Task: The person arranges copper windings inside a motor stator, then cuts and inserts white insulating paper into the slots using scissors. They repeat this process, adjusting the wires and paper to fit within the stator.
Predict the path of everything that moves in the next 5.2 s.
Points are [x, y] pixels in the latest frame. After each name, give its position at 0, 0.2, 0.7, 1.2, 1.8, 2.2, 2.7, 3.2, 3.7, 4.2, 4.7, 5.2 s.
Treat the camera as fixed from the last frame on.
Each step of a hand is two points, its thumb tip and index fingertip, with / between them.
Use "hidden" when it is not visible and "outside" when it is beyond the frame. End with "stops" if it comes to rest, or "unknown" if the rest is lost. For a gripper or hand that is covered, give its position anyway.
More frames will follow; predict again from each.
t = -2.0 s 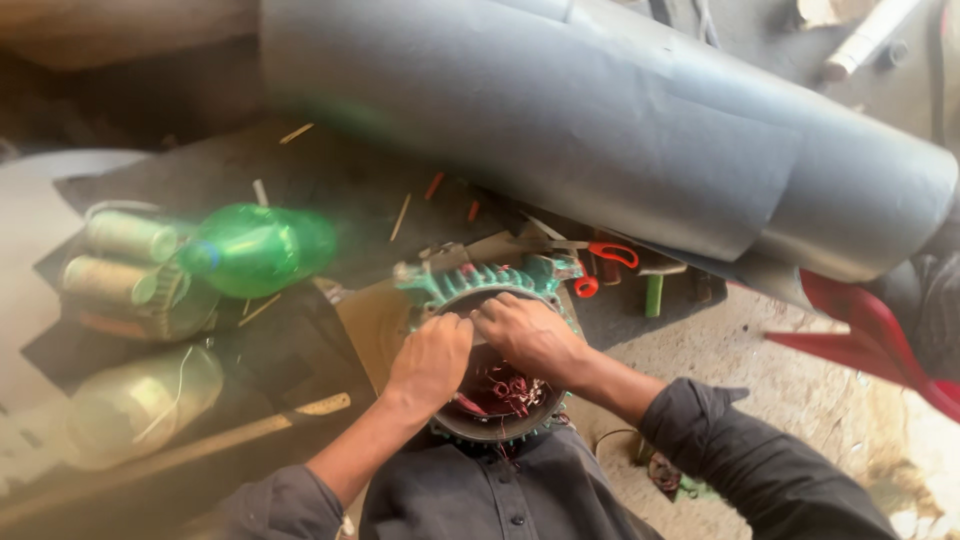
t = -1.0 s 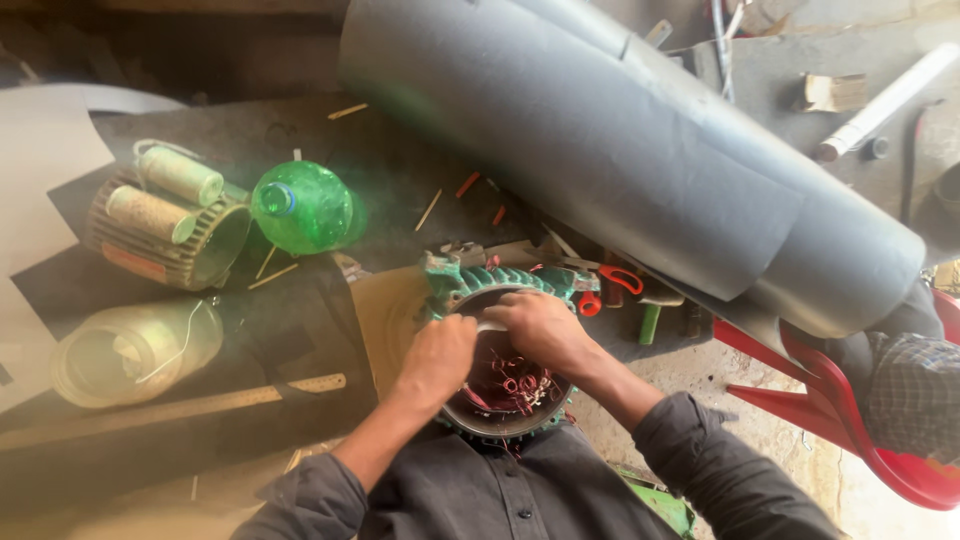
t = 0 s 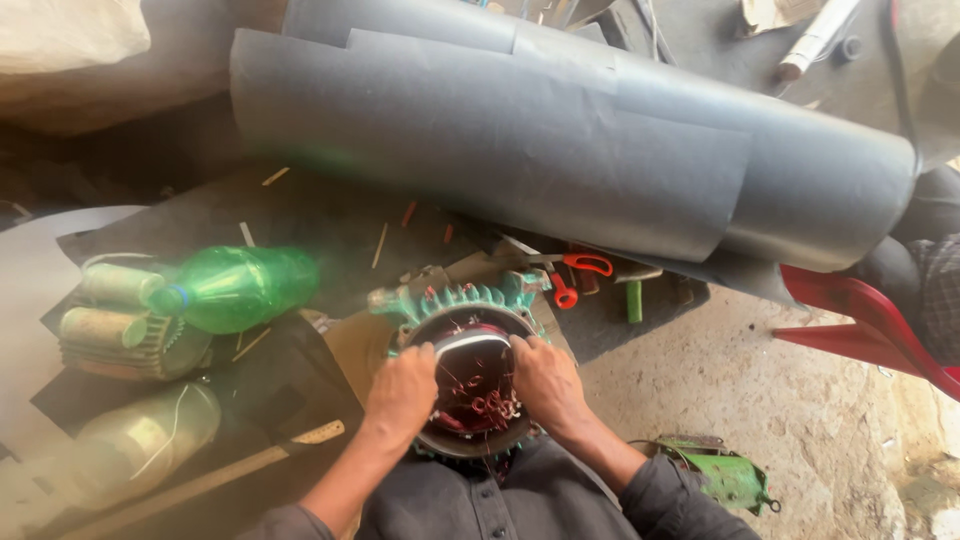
white insulating paper strip: [473, 337] [473, 332] [461, 340] [475, 322] [490, 325] [477, 327] [456, 329] [473, 324] [482, 324] [458, 328] [484, 313] [458, 188]
left hand: [423, 361]/[427, 357] [423, 357]/[425, 360] [431, 356]/[435, 360] [440, 343]/[442, 350] [454, 341]/[454, 343] [444, 345]/[451, 336] [425, 355]/[430, 361] [436, 352]/[440, 355] [437, 350]/[438, 354] [430, 342]/[437, 345] [438, 325]/[441, 334] [437, 339]/[442, 336]
right hand: [522, 353]/[518, 347] [518, 346]/[519, 348] [472, 348]/[446, 328] [480, 330]/[459, 320] [522, 350]/[515, 340] [512, 342]/[510, 341] [478, 335]/[459, 322] [488, 329]/[469, 318] [518, 342]/[516, 340] [470, 333]/[469, 326] [496, 315]/[518, 310] [484, 206]/[491, 202]

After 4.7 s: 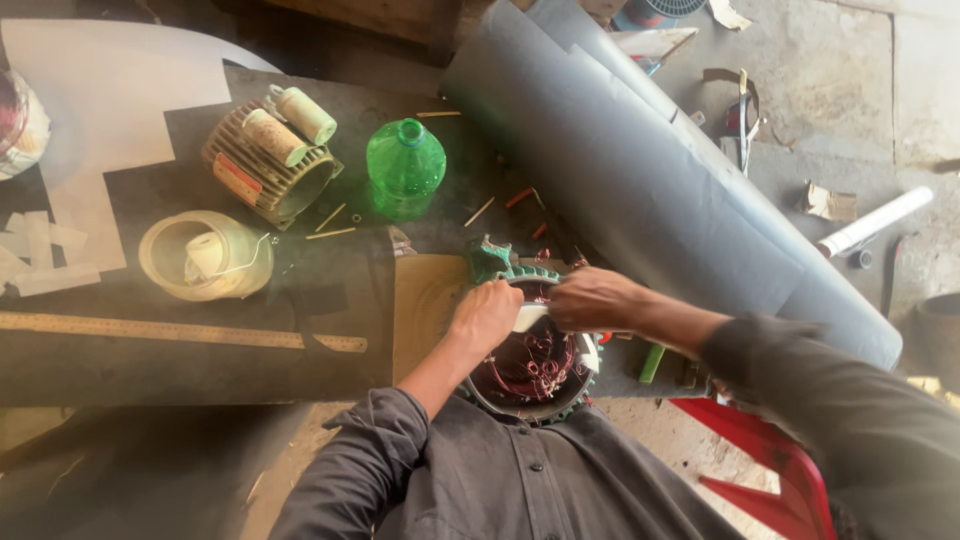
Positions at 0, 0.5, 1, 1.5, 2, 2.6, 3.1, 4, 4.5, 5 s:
white insulating paper strip: [530, 315] [575, 200] [490, 199] stops
orange-handled scissors: [603, 296] [603, 296] [603, 296] [594, 296] [615, 367] [573, 428] [581, 404] [582, 378] [581, 379] [584, 371]
left hand: [514, 295]/[509, 306] [507, 306]/[509, 307] [542, 335]/[533, 307] [565, 353]/[557, 320] [547, 347]/[543, 349] [561, 369]/[570, 327] [566, 364]/[567, 303] [554, 341]/[551, 296] [533, 354]/[545, 303] [532, 354]/[546, 304]
right hand: [560, 313]/[581, 318] [627, 212]/[629, 214] [635, 314]/[648, 301] [579, 331]/[622, 307] [601, 402]/[631, 401] [560, 468]/[579, 473] [562, 438]/[586, 454] [583, 411]/[602, 416] [580, 410]/[605, 423] [584, 401]/[606, 406]

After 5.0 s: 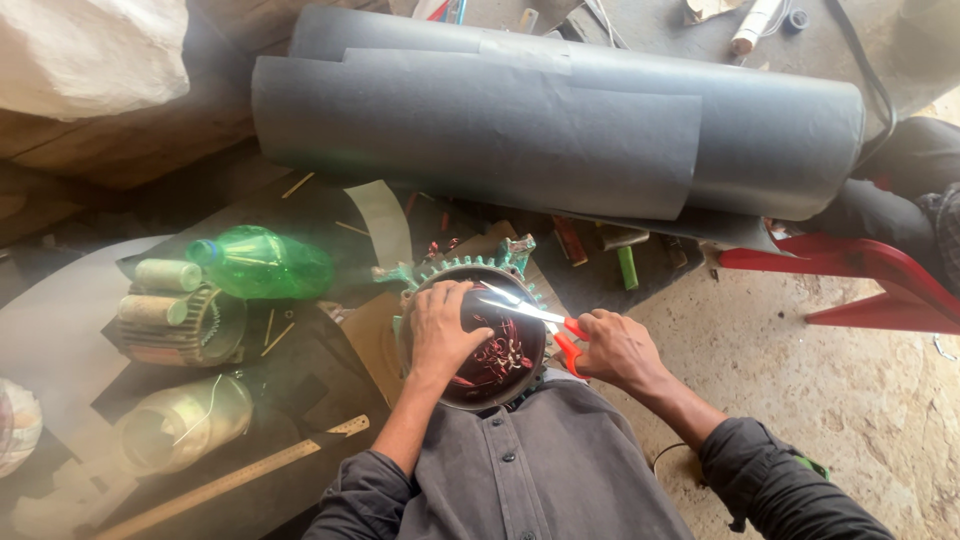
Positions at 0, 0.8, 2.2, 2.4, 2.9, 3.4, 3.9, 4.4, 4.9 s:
orange-handled scissors: [547, 318] [547, 302] [510, 274] [503, 269] [494, 261] [481, 263] [468, 269] [455, 274] [448, 285]
left hand: [488, 334]/[471, 284] [477, 317]/[458, 287] [422, 326]/[416, 317] [420, 328]/[415, 318] [417, 323]/[414, 316] [415, 317]/[415, 314] stops
right hand: [556, 347]/[585, 336] [559, 329]/[575, 305] [552, 271]/[548, 256] [542, 276]/[549, 252] [544, 245]/[532, 236] [529, 240]/[519, 235] [508, 239]/[500, 239] [493, 247]/[494, 237] [487, 280]/[484, 253]

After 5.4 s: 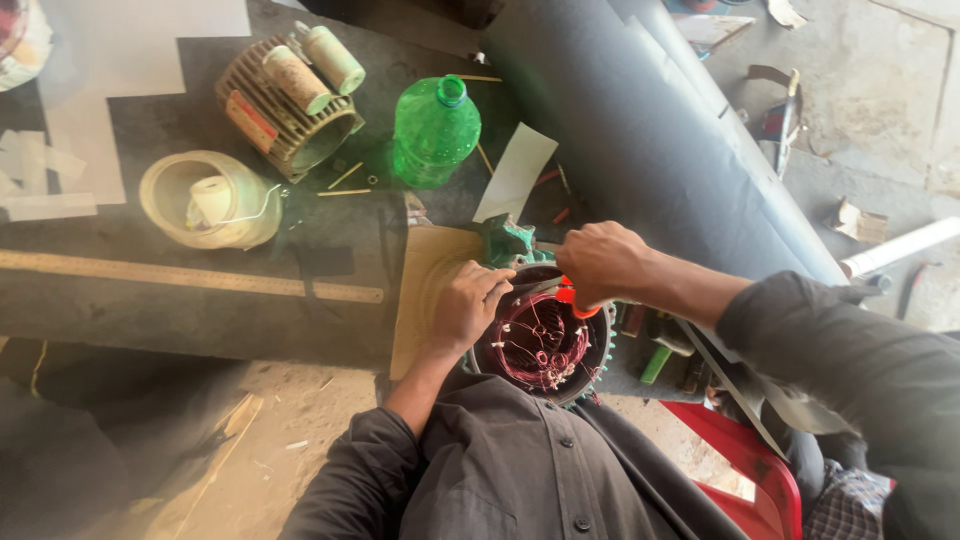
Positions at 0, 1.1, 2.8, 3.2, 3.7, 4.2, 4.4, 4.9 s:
orange-handled scissors: [554, 285] [601, 380] [607, 337] [618, 352] [616, 349] stops
left hand: [509, 286]/[510, 274] [475, 306]/[467, 283] outside [646, 395]/[685, 374] [493, 311]/[532, 294] [531, 300]/[518, 286] [530, 297]/[530, 282] [515, 321]/[524, 261]
right hand: [592, 300]/[596, 282] [590, 409]/[597, 413] [604, 350]/[617, 342] [650, 369]/[654, 350] [578, 358]/[577, 348] [586, 359]/[597, 361] [591, 364]/[594, 349] [619, 346]/[621, 330]

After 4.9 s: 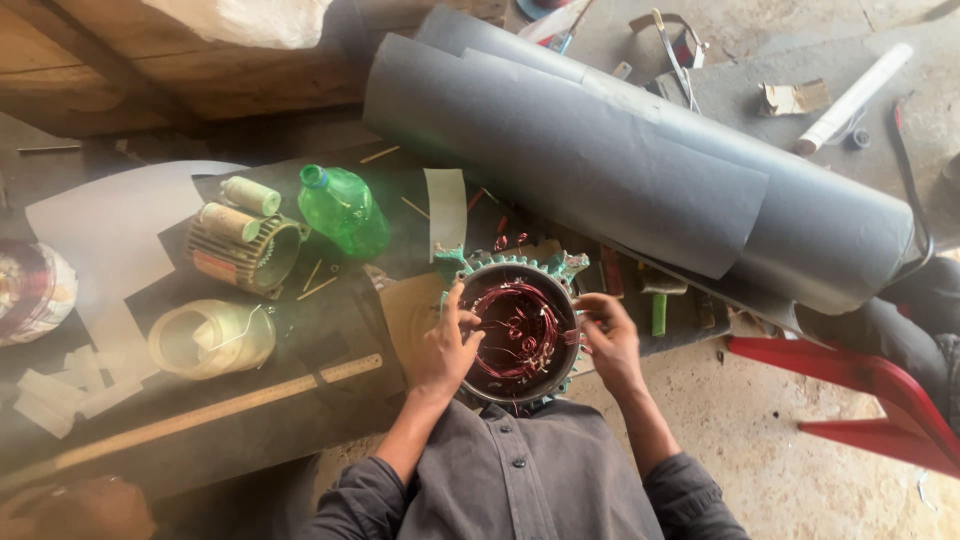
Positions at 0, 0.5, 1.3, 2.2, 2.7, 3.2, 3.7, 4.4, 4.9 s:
copper winding wires: [516, 333] [498, 328] [505, 343] [501, 336] [501, 337] [510, 332] [514, 332] [494, 335] [508, 334]
left hand: [482, 330]/[460, 277] [475, 335]/[471, 327] [466, 333]/[462, 332] [493, 386]/[493, 384] [469, 337]/[465, 331] [469, 306]/[464, 302] [480, 337]/[493, 325] [456, 341]/[453, 334] [472, 394]/[472, 377]
right hand: [580, 312]/[575, 296] [496, 347]/[496, 303] [469, 340]/[472, 333] [500, 303]/[500, 301] [509, 332]/[510, 301] [554, 368]/[550, 355] [550, 366]/[551, 353] [500, 345]/[508, 339] [502, 421]/[491, 385]

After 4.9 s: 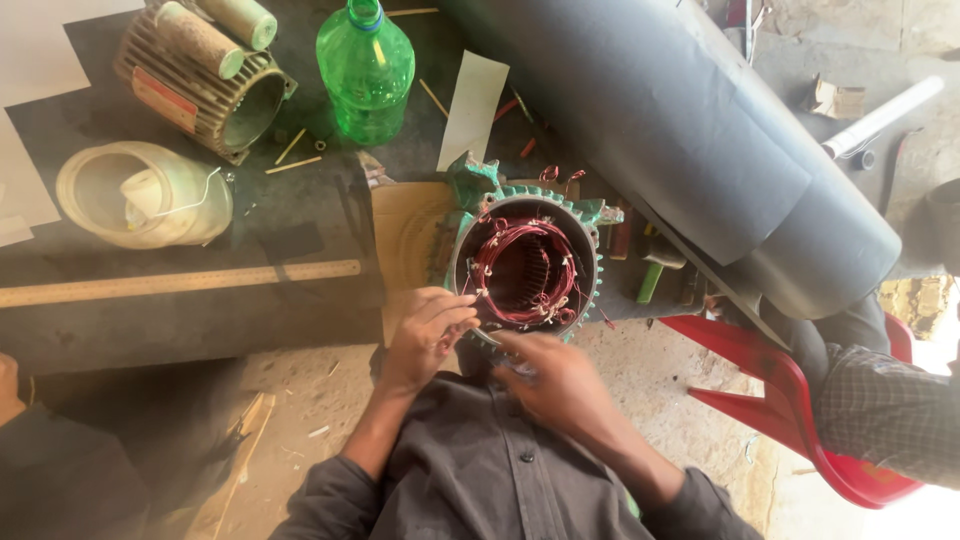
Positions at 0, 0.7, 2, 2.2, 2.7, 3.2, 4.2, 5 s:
left hand: [464, 328]/[471, 311] [515, 314]/[521, 282] [521, 330]/[510, 318] [518, 326]/[507, 314] [553, 285]/[523, 241] [542, 280]/[519, 258] [518, 329]/[516, 267] [545, 279]/[539, 256]
right hand: [503, 367]/[497, 327] [611, 291]/[616, 273] [612, 288]/[599, 281] [600, 286]/[581, 305] [544, 285]/[550, 300] [602, 206]/[594, 221] [624, 222]/[601, 225] [542, 293]/[546, 285]

